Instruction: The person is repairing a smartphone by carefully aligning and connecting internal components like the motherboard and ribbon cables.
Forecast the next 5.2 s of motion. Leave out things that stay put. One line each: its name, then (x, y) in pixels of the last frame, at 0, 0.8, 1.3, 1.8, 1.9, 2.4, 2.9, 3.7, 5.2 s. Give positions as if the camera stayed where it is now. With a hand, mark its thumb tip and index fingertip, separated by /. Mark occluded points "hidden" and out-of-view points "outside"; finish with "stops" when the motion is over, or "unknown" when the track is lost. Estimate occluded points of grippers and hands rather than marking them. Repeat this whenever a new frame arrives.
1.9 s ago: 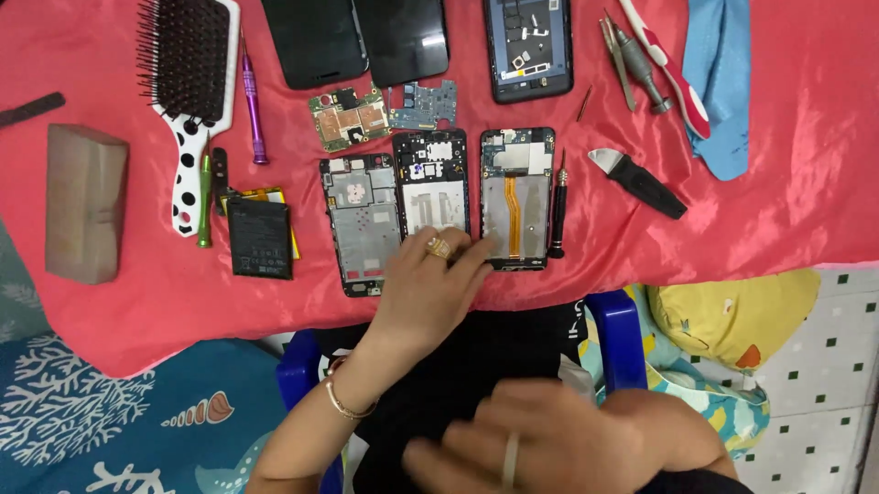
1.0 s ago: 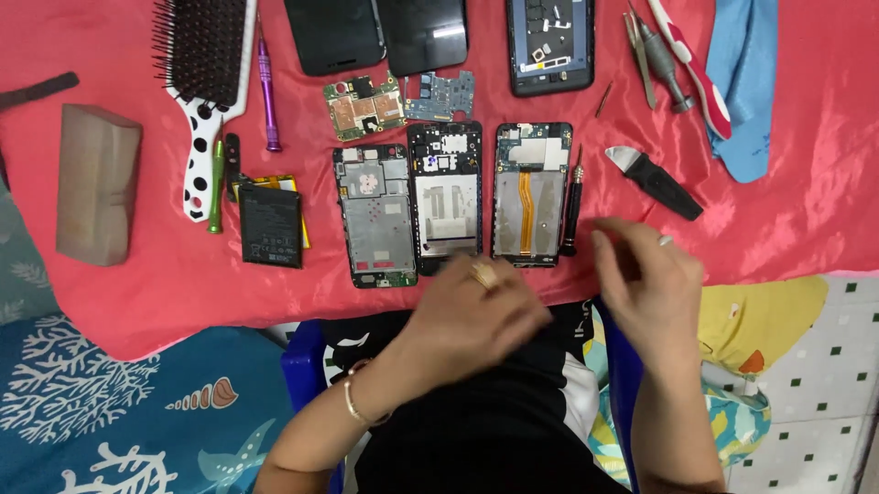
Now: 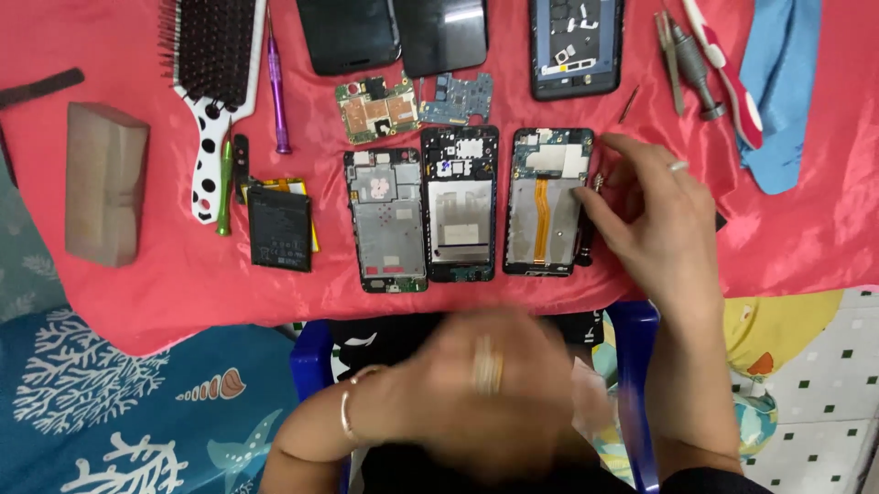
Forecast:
opened phone with orange ribbon cable: (547, 202) (547, 202) (547, 202) (547, 203) (547, 202) (549, 204) (553, 211) (543, 229) (575, 209)
left hand: (556, 433)/(571, 399) (527, 257)/(547, 242) (530, 263)/(547, 246) (525, 271)/(547, 247) (525, 273)/(548, 247) (530, 272)/(549, 250) (515, 218)/(511, 167) (524, 228)/(515, 197) (558, 215)/(573, 207)
right hand: (580, 190)/(607, 139) (571, 183)/(599, 136) (568, 181)/(594, 136) (564, 185)/(597, 141) (565, 184)/(594, 142) (567, 188)/(600, 144) (579, 199)/(610, 160) (581, 227)/(601, 177) (583, 221)/(579, 209)

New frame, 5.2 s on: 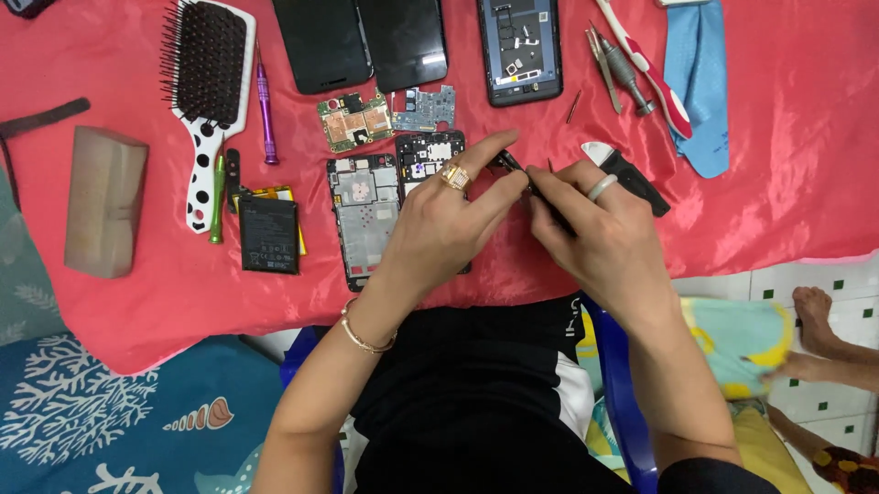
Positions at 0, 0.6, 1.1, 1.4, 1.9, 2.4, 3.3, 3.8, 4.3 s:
opened phone with orange ribbon cable: (533, 189) (526, 197) (543, 199) (542, 213) (527, 222) (530, 231) (529, 236) (515, 238) (515, 243)
left hand: (513, 186)/(526, 178) (511, 185)/(532, 171) (508, 181)/(510, 136) (477, 201)/(460, 152) (504, 217)/(507, 205) (505, 232)/(512, 224) (491, 243)/(492, 217) (466, 223)/(459, 213) (462, 228)/(454, 220)
right hand: (536, 192)/(531, 180) (525, 195)/(519, 184) (564, 177)/(561, 159) (578, 186)/(575, 165) (560, 220)/(571, 193) (578, 230)/(580, 207) (572, 227)/(581, 202) (553, 241)/(566, 215) (563, 240)/(571, 214)

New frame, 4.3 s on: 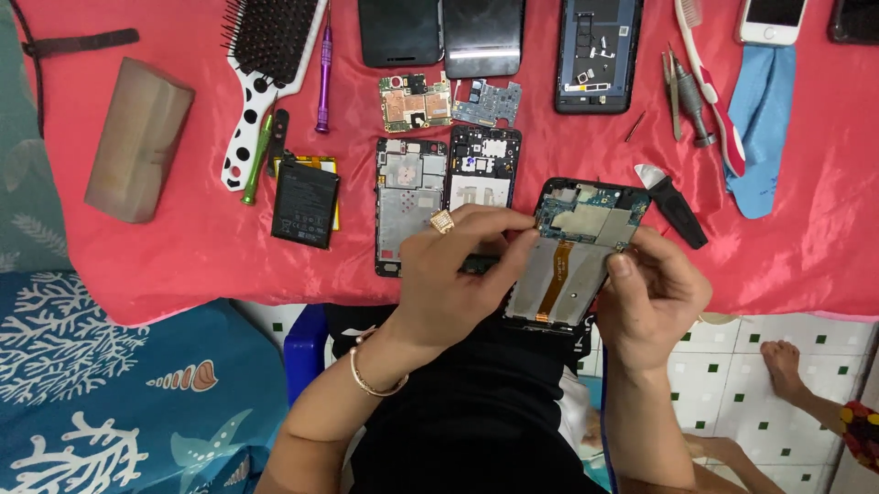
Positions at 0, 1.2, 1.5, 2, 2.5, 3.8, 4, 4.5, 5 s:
opened phone with orange ribbon cable: (575, 254) (557, 238) (558, 238) (573, 254) (574, 264) (580, 260) (579, 259) (570, 264) (571, 273)
left hand: (536, 232)/(534, 222) (513, 206)/(517, 201) (512, 207)/(515, 205) (533, 230)/(532, 220) (536, 245)/(537, 235) (532, 246)/(528, 236) (530, 242)/(523, 232) (519, 247)/(514, 246) (519, 265)/(512, 257)
right hand: (615, 258)/(626, 234) (564, 267)/(590, 258) (573, 266)/(598, 251) (614, 272)/(629, 252) (618, 263)/(633, 234) (619, 284)/(644, 258) (615, 282)/(634, 259) (604, 288)/(626, 266) (612, 279)/(626, 254)

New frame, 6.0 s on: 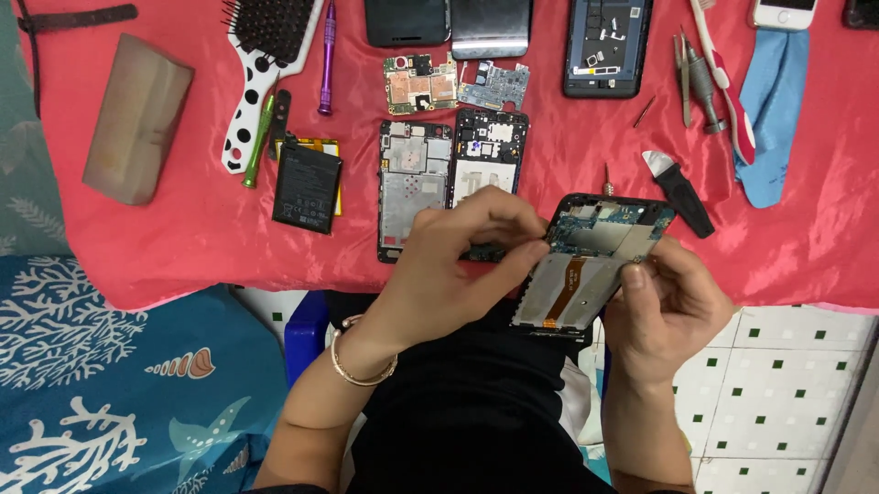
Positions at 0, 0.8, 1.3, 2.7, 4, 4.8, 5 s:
opened phone with orange ribbon cable: (589, 263) (587, 263) (555, 271) (546, 292) (547, 279) (541, 288) (540, 288)
left hand: (545, 250)/(539, 237) (534, 241)/(540, 234) (553, 252)/(549, 245) (544, 284)/(543, 269) (549, 284)/(556, 256) (551, 278)/(528, 270) (550, 275)/(530, 268)
right hand: (634, 266)/(649, 239) (633, 269)/(649, 241) (595, 273)/(611, 254) (615, 261)/(622, 264) (601, 272)/(602, 251) stops

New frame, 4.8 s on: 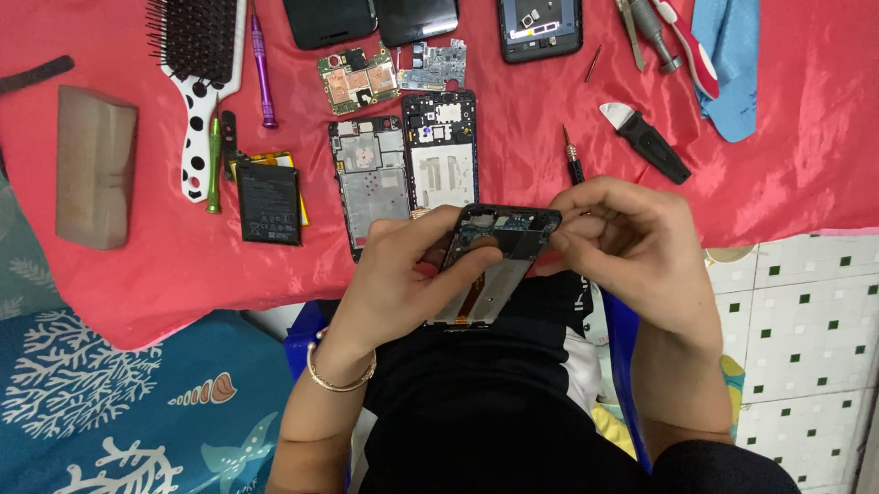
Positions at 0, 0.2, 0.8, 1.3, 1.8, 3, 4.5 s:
opened phone with orange ribbon cable: (494, 265) (492, 265) (491, 265) (481, 273) (480, 285) (418, 251) (411, 245)
black-handled pry knife: (647, 141) (647, 141) (647, 141) (647, 141) (647, 141) (630, 136) (593, 152)
gray precision screwdriver: (651, 30) (651, 30) (651, 30) (651, 30) (651, 30) (651, 30) outside
left hand: (498, 253)/(477, 250) (494, 252)/(477, 248) (494, 257)/(473, 253) (484, 251)/(454, 262) (480, 259)/(467, 264) (391, 228)/(427, 183) (388, 223)/(418, 177)
right hand: (555, 238)/(552, 221) (553, 240)/(552, 222) (553, 236)/(552, 225) (557, 234)/(546, 232) (549, 254)/(568, 248) (619, 146)/(645, 124) (666, 19)/(677, 8)

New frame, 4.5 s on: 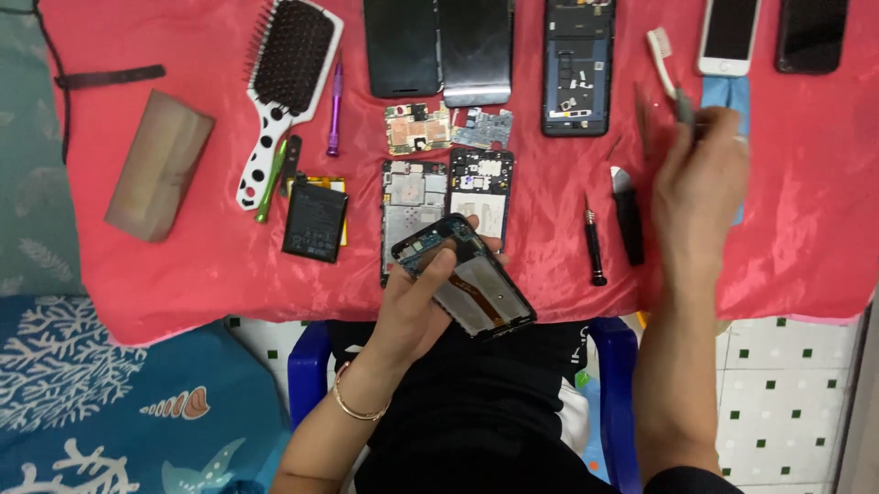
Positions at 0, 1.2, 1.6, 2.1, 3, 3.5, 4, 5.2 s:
opened phone with orange ribbon cable: (463, 276) (473, 289) (471, 289) (472, 293) (484, 298) (494, 294) (524, 294) (531, 305)
gray precision screwdriver: (684, 110) (547, 298) (543, 296) (541, 284) (548, 274) (558, 265) (585, 266) (590, 270)
left hand: (451, 253)/(473, 218) (475, 276)/(499, 240) (476, 280)/(500, 247) (478, 280)/(501, 243) (503, 283)/(521, 284) (508, 268)/(520, 272) (509, 280)/(515, 240) (488, 294)/(495, 249)
right hand: (689, 126)/(697, 119) (535, 293)/(550, 265) (527, 287)/(547, 262) (526, 287)/(541, 260) (566, 279)/(538, 255) (529, 281)/(544, 255) (553, 265)/(558, 264) (564, 273)/(564, 281)

